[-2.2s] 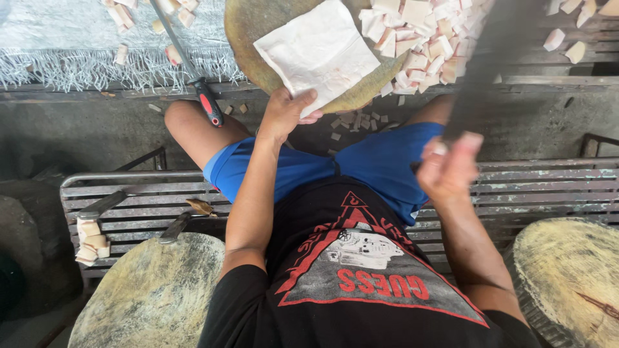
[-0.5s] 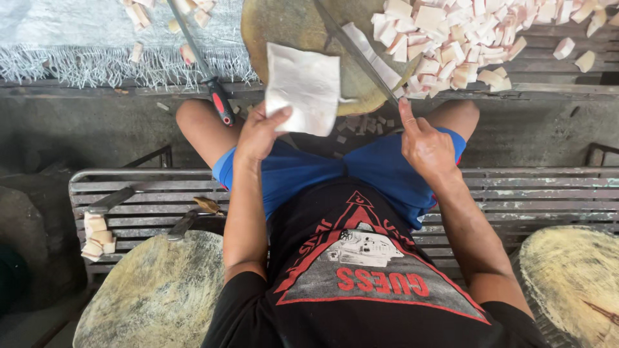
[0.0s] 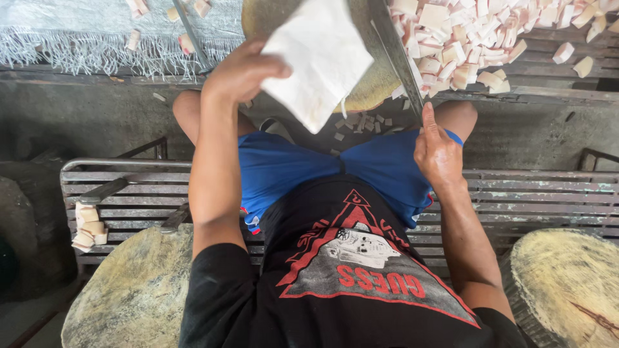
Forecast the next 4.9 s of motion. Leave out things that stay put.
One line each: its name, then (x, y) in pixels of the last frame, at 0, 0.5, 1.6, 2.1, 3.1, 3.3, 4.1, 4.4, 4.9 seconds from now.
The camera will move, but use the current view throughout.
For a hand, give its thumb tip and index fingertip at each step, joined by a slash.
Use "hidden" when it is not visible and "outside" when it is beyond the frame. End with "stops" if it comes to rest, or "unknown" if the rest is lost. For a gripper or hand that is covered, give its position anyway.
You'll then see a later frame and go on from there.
large machete knife: (399, 58) (377, 60) (405, 50) (366, 63) (391, 49) (409, 52) (384, 80) (391, 62) (362, 62)
white slab of pork skin: (317, 60) (331, 57) (330, 62) (327, 82) (327, 77) (334, 54) (335, 55) (331, 67) (329, 83)
left hand: (286, 68)/(293, 56) (320, 74)/(283, 31) (314, 85)/(296, 59) (319, 93)/(304, 59) (321, 85)/(308, 46) (327, 71)/(309, 43) (327, 73)/(309, 51) (326, 79)/(311, 54) (328, 90)/(315, 59)
right hand: (425, 135)/(429, 104) (403, 145)/(408, 117) (420, 135)/(439, 104) (400, 143)/(400, 112) (414, 126)/(420, 94) (422, 131)/(433, 99) (410, 149)/(419, 122) (415, 145)/(424, 115) (397, 146)/(398, 115)

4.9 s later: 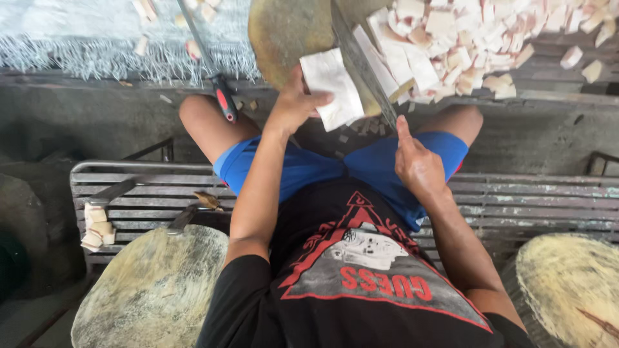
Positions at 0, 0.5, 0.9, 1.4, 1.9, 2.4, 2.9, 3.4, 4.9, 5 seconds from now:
large machete knife: (365, 68) (389, 65) (414, 70) (353, 81) (396, 73) (355, 65) (436, 74) (416, 74) (446, 23) (474, 11)
white slab of pork skin: (331, 89) (341, 63) (336, 62) (323, 64) (330, 58) (329, 58) (326, 59) (326, 38) hidden (309, 2)
left hand: (330, 96)/(317, 65) (343, 90)/(304, 48) (327, 102)/(308, 74) (342, 114)/(340, 84) (335, 91)/(336, 72) (325, 79)/(320, 68) (324, 77)/(321, 70) (346, 62)/(344, 38) unknown
right hand: (399, 152)/(400, 121) (407, 148)/(418, 120) (424, 155)/(442, 130) (397, 165)/(397, 135) (411, 147)/(424, 120) (386, 145)/(388, 112) (412, 148)/(432, 123) (421, 157)/(441, 129) (460, 105)/(467, 74) (475, 89)/(489, 52)

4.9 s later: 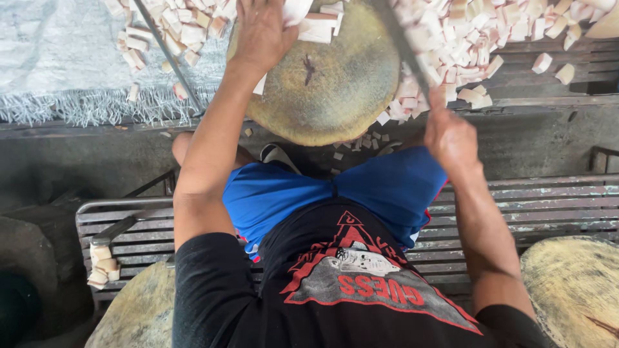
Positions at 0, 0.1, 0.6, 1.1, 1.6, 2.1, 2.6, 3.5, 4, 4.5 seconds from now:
large machete knife: (406, 48) (428, 36) (420, 90) (455, 101) (431, 98) (426, 100) (416, 96) (397, 103) (343, 108) (391, 77)
white slab of pork skin: hidden (279, 43) (265, 62) (265, 62) (265, 62) (265, 62) (265, 62) (265, 62) (267, 63) (280, 72)
strip of pork skin: hidden hidden (349, 84) (361, 98) (341, 113) (341, 111) (338, 112) (331, 117) (331, 114) hidden
right hand: (432, 121)/(432, 92) (442, 104)/(448, 71) (418, 164)/(436, 133) (434, 170)/(456, 152) (426, 174)/(442, 151) (419, 174)/(433, 154) (413, 172)/(423, 151) (403, 182)/(411, 160) (392, 188)/(393, 161) (420, 147)/(423, 119)

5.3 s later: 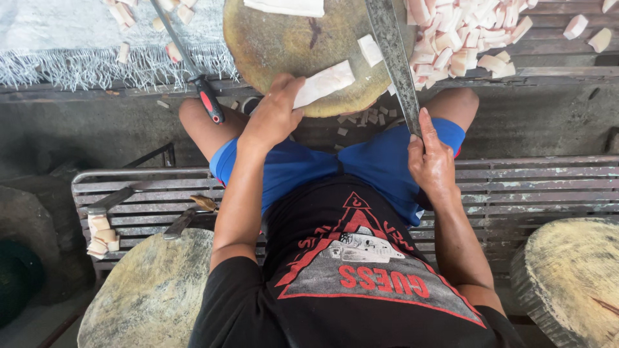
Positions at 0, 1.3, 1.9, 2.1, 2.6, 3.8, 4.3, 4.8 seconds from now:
large machete knife: (395, 58) (421, 64) (352, 77) (376, 58) (397, 67) (390, 34) (429, 56) (438, 61)
white slab of pork skin: (322, 84) (341, 78) (336, 86) (335, 85) (333, 87) hidden hidden hidden
strip of pork skin: hidden hidden hidden hidden hidden hidden (362, 56) (358, 78)
left hand: (302, 112)/(302, 80) (325, 103)/(323, 90) (320, 112)/(323, 95) (325, 106)/(325, 91) (329, 108)/(325, 94) unknown
right hand: (418, 139)/(426, 109) (422, 145)/(437, 120) (401, 150)/(401, 123) (412, 149)/(417, 121) (411, 153)/(422, 127) (429, 121)/(431, 90) (433, 135)/(454, 103) (439, 145)/(455, 123)

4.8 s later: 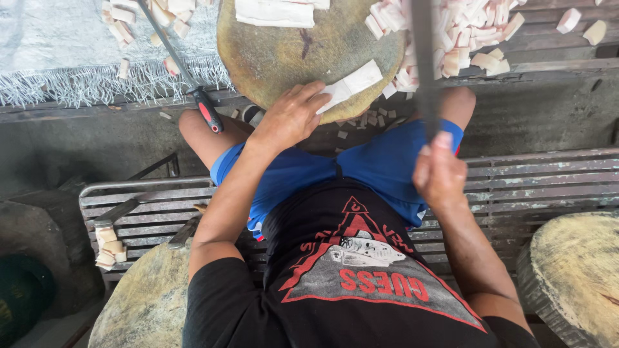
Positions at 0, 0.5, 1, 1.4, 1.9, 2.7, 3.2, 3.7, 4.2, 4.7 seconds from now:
large machete knife: (426, 68) (366, 70) (346, 70) (331, 77) (330, 81) outside (469, 9) (397, 56) (395, 60) (346, 71)
strip of pork skin: (348, 86) (343, 91) (334, 94) (331, 94) (326, 98) hidden hidden hidden hidden hidden
strip of pork skin: (275, 12) (275, 12) (275, 12) (275, 12) (275, 12) (275, 12) outside (341, 82) (340, 78) (325, 88)
left hand: (316, 115)/(326, 96) (315, 120)/(320, 106) (311, 118)/(321, 106) (313, 115)/(322, 105) (314, 113)/(317, 112) (340, 91)/(334, 78) (292, 18)/outside (335, 99)/(330, 76) (334, 95)/(327, 74) (316, 110)/(308, 80)
right hand: (431, 151)/(444, 129) (410, 152)/(414, 125) (400, 156)/(395, 126) (391, 158)/(388, 130) (389, 161)/(382, 133) (480, 45)/(484, 10) (456, 76)/(479, 36) (406, 139)/(419, 101) (409, 140)/(422, 114) (396, 140)/(399, 113)

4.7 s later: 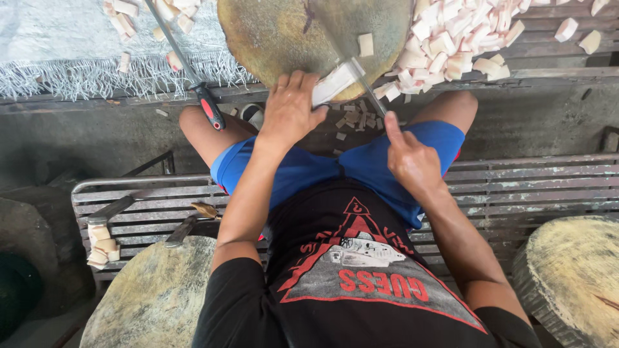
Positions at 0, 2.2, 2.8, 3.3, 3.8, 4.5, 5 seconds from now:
large machete knife: (353, 68) (395, 34) (485, 48) (431, 56) (374, 57) (387, 58) (383, 61)
strip of pork skin: hidden outside (350, 70) (342, 81) (339, 83) (333, 84) (330, 87)
left hand: (322, 107)/(315, 77) (291, 0)/outside (336, 95)/(339, 68) (319, 111)/(320, 82) (319, 108)/(321, 95) (318, 100)/(319, 93) (320, 96)/(316, 95)
right hand: (403, 137)/(406, 108) (422, 112)/(426, 79) (452, 122)/(484, 95) (424, 138)/(438, 111) (405, 136)/(410, 113) (411, 143)/(417, 115) (404, 148)/(411, 122)

